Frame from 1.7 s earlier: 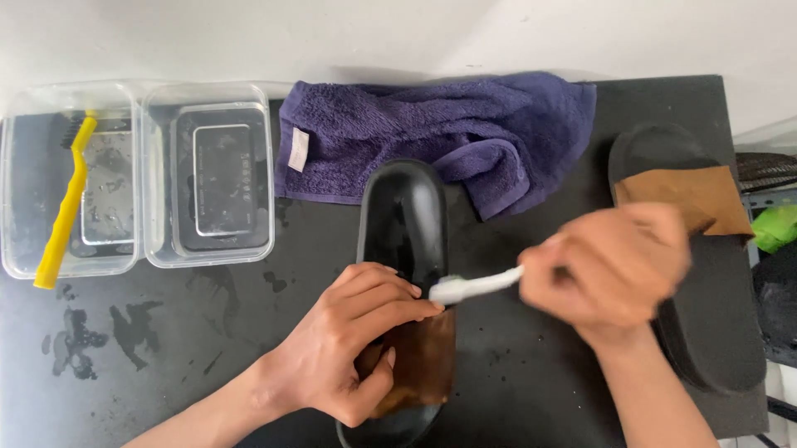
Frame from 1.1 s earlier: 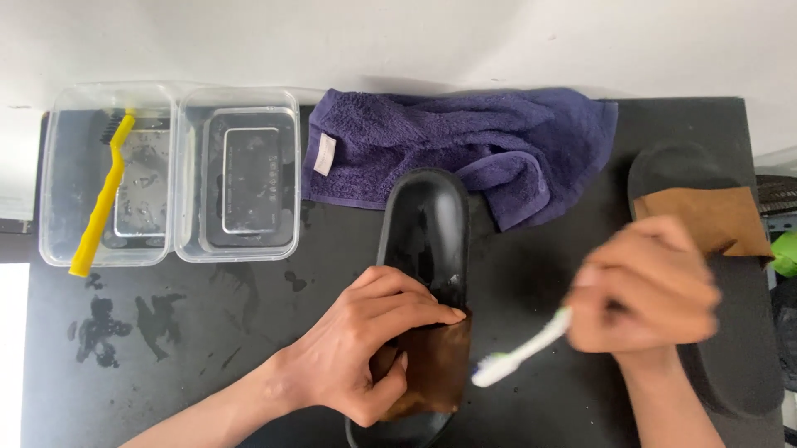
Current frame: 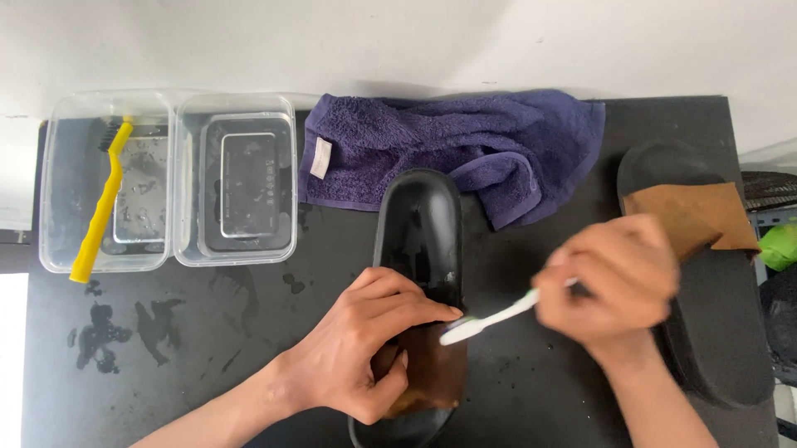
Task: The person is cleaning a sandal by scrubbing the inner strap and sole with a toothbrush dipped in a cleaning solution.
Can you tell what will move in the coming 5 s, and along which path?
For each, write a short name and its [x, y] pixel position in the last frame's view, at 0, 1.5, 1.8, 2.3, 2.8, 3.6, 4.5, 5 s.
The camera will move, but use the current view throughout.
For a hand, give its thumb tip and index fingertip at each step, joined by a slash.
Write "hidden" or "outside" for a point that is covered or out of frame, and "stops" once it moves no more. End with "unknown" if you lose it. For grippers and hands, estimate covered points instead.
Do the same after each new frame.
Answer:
white and green toothbrush: [523, 305] [546, 290] [509, 310] [514, 311] [533, 297] [521, 300] [510, 294] [534, 278]
left hand: [389, 366]/[455, 321] [392, 368]/[455, 323] [392, 366]/[457, 324] [402, 368]/[461, 321] [424, 365]/[454, 325] [416, 351]/[439, 328] [417, 347]/[431, 337] [415, 348]/[431, 337]
right hand: [560, 250]/[552, 284] [592, 237]/[600, 278] [546, 247]/[553, 289] [539, 247]/[552, 287] [572, 235]/[581, 283] [556, 240]/[564, 281] [546, 245]/[543, 275] [584, 243]/[580, 273]

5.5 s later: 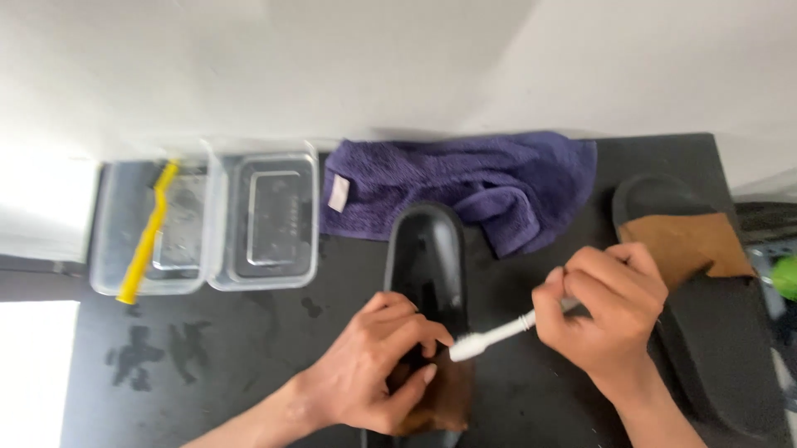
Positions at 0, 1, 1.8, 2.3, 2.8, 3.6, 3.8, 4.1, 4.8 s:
white and green toothbrush: [523, 324] [543, 303] [528, 307] [519, 327] [521, 345] [564, 317] [594, 328] [544, 340] [515, 339]
left hand: [427, 370]/[449, 346] [422, 371]/[455, 332] [422, 369]/[455, 333] [421, 367]/[455, 335] [381, 389]/[428, 359] [427, 362]/[448, 347] [443, 387]/[443, 352] [442, 395]/[426, 374] [406, 348]/[425, 331]
right hand: [567, 271]/[573, 313] [584, 257]/[577, 299] [577, 262]/[568, 297] [561, 280]/[549, 318] [562, 280]/[565, 334] [630, 284]/[612, 309] [650, 274]/[640, 316] [584, 270]/[585, 321] [531, 265]/[530, 307]

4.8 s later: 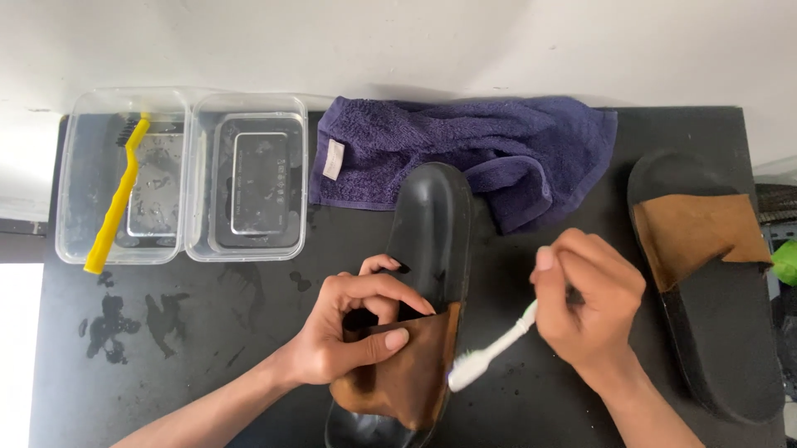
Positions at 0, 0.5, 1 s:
white and green toothbrush: [522, 326] [501, 312] [480, 350]
left hand: [406, 334]/[425, 315] [399, 324]/[409, 310] [396, 314]/[402, 313]
right hand: [544, 247]/[539, 292] [522, 242]/[543, 288] [489, 277]/[525, 320]

